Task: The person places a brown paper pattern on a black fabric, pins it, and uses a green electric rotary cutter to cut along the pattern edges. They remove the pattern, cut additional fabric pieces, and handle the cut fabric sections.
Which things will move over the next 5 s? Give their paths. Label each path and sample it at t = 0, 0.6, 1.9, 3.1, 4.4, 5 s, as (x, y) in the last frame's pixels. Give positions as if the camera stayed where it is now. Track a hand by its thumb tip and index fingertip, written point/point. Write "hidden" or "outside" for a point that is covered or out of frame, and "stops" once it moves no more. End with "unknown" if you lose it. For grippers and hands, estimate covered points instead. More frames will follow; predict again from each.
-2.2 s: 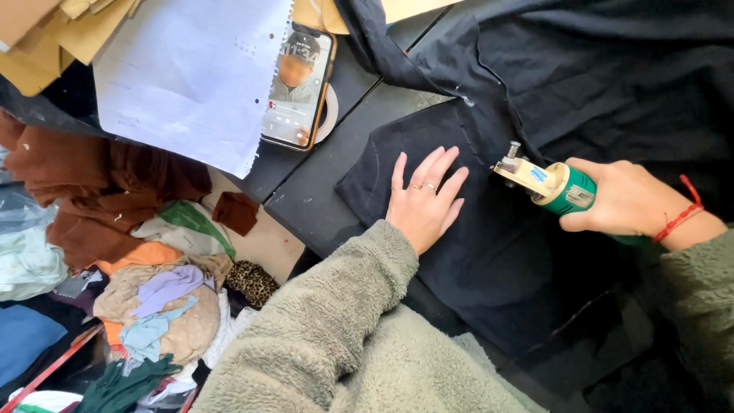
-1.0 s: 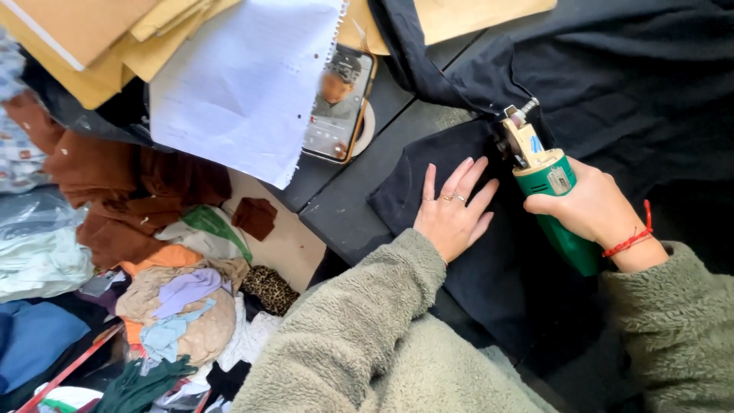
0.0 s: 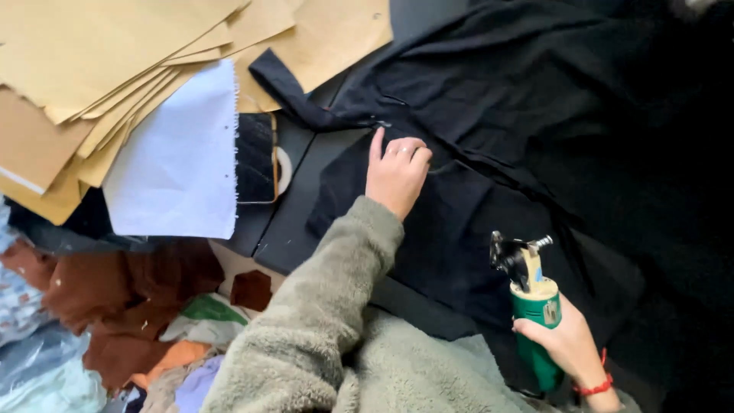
green electric rotary cutter: (536, 310) (622, 376) (627, 388) (628, 362) (390, 160) (422, 179)
narrow black fabric strip: (300, 106) (355, 100) (314, 114) (314, 114) (286, 100) (303, 113)
large black fabric sheet: (573, 103) (573, 103) (614, 204) (547, 88) stops
left hand: (426, 169)/(424, 149) (462, 160)/(467, 133) (589, 303)/(600, 297) (506, 262)/(521, 239) (327, 144)/(333, 137) (322, 166)/(325, 127)
right hand: (517, 322)/(523, 295) (601, 374)/(599, 369) (613, 387)/(612, 378) (603, 361)/(607, 353) (390, 180)/(402, 160) (411, 196)/(426, 160)

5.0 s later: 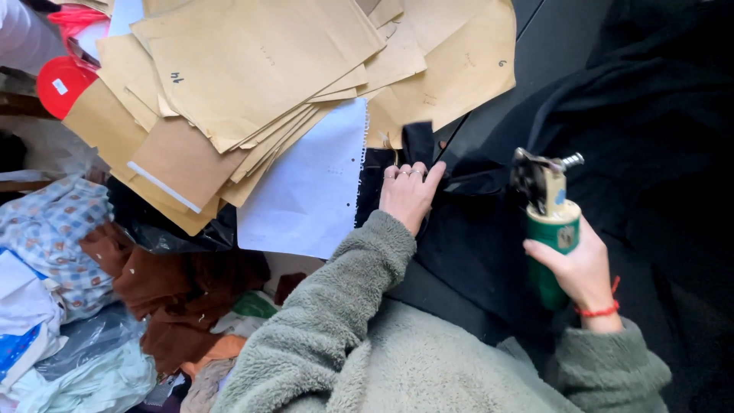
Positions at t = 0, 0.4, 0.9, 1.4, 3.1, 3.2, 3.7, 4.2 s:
green electric rotary cutter: (553, 235) (537, 279) (516, 285) (567, 307) hidden hidden outside outside
black fabric garment panel: (487, 264) (487, 264) (487, 264) (487, 264) (562, 293) (554, 291) (548, 286) (563, 288)
narrow black fabric strip: (420, 155) (428, 201) (391, 217) (170, 312) hidden hidden hidden hidden
left hand: (428, 203)/(439, 169) (432, 232)/(447, 230) (407, 246)/(422, 242) (184, 330)/(152, 311) (439, 201)/(437, 191) (437, 199)/(432, 189) (439, 191)/(432, 187) (447, 198)/(443, 195)
right hand: (526, 244)/(542, 212) (516, 279)/(521, 258) (505, 277)/(510, 255) (558, 294)/(558, 286) (694, 393)/(704, 388) (679, 374)/(688, 369) (631, 343)/(639, 337) (651, 307)/(666, 296)

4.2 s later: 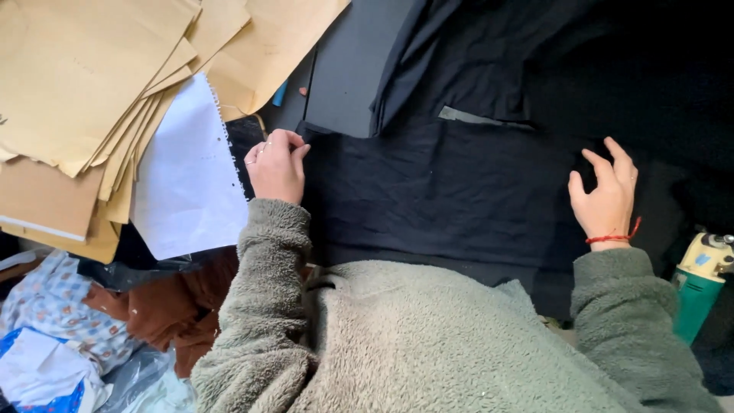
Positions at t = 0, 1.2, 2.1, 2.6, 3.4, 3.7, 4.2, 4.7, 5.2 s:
green electric rotary cutter: (696, 293) (696, 293) (696, 293) (696, 293) (696, 293) (696, 293) (696, 293) (696, 293) (677, 264)
black fabric garment panel: (453, 193) (436, 183) (441, 177) (436, 179) (491, 229) (552, 48) (468, 194) (423, 133) (392, 137)
left hand: (304, 145)/(296, 145) (302, 137)/(296, 136) (312, 124)/(300, 122) (354, 199)/(348, 189) (218, 81)/(232, 103) outside (277, 293)/(292, 301) (291, 144)/(296, 135) (292, 137)/(299, 127)
right hand: (574, 175)/(584, 157) (561, 170)/(569, 152) (557, 171)/(565, 153) (548, 166)/(569, 132) unknown

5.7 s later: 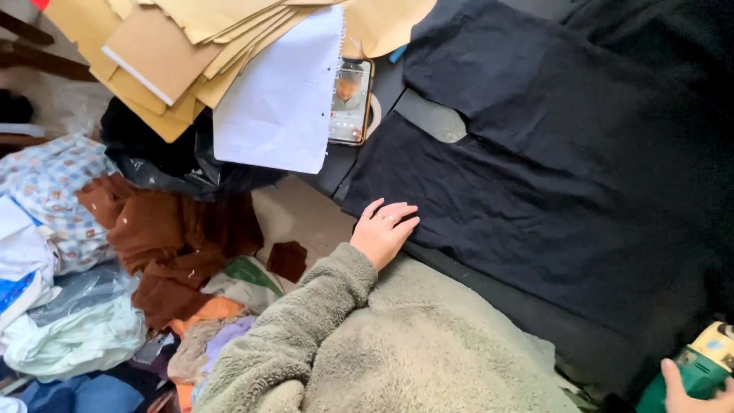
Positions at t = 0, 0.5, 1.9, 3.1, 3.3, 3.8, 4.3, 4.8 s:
green electric rotary cutter: (695, 373) (705, 409) (607, 336) (341, 225) (335, 219) (336, 218) (330, 200) (336, 204)
black fabric garment panel: (545, 172) (545, 172) (569, 166) (597, 161) stops
left hand: (403, 222)/(412, 214) (408, 195)/(410, 181) (450, 134)/(447, 127) (382, 223)/(404, 207) (381, 224)/(403, 210) stops
right hand: (675, 364)/(728, 378) (716, 386)/(682, 371) (632, 365)/(640, 337) (416, 277)/(431, 268) (420, 274)/(433, 267) (425, 281)/(438, 268) (429, 270)/(441, 259) (428, 275)/(441, 264)

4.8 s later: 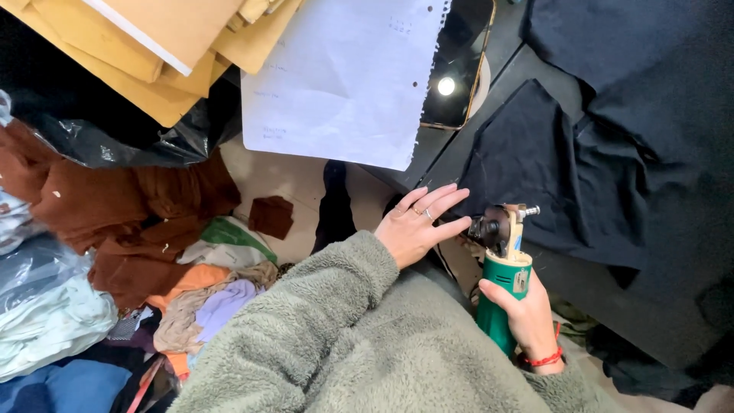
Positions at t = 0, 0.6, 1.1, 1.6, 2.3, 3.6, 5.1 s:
green electric rotary cutter: (505, 275) (514, 263) (526, 237) (529, 207) (522, 184) (715, 367) (730, 383)
black fabric garment panel: (654, 151) (654, 151) (654, 151) (654, 151) (654, 151) (654, 151) (683, 223)
left hand: (436, 225)/(465, 221) (436, 222)/(463, 219) (433, 222)/(461, 218) (434, 224)/(461, 219) (436, 227)/(455, 214) (478, 186)/(459, 170) (554, 158)/(589, 164)
right hand: (486, 284)/(495, 270) (494, 272)/(504, 255) (506, 249)/(515, 219) (509, 225)/(517, 190) (506, 203)/(514, 170) (664, 352)/(699, 378) unknown

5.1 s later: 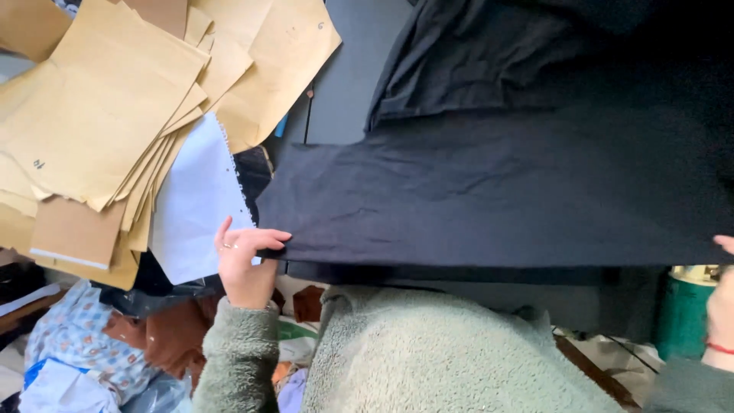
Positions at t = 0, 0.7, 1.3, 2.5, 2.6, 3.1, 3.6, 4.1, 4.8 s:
black fabric garment panel: (493, 201) (453, 216) (486, 255) (511, 232) stops
white notebook paper sheet: (195, 206) (195, 206) (195, 206) (196, 211) (180, 214) (144, 220) (153, 232) stops
blue pen with white cap: hidden hidden hidden (226, 254) (226, 254) (224, 260) (284, 191) (266, 178) (309, 170)
roll of masking tape: (269, 200) (269, 200) (269, 200) (269, 200) (269, 200) (269, 200) (269, 200) (276, 204) (288, 211)
left hand: (272, 247)/(274, 249) (319, 276)/(321, 280) (433, 293)/(424, 271) (228, 291)/(205, 277) (176, 291)/(154, 273) (120, 302)/(112, 285) (241, 270)/(235, 272) (226, 278)/(220, 276) (246, 266)/(242, 254)

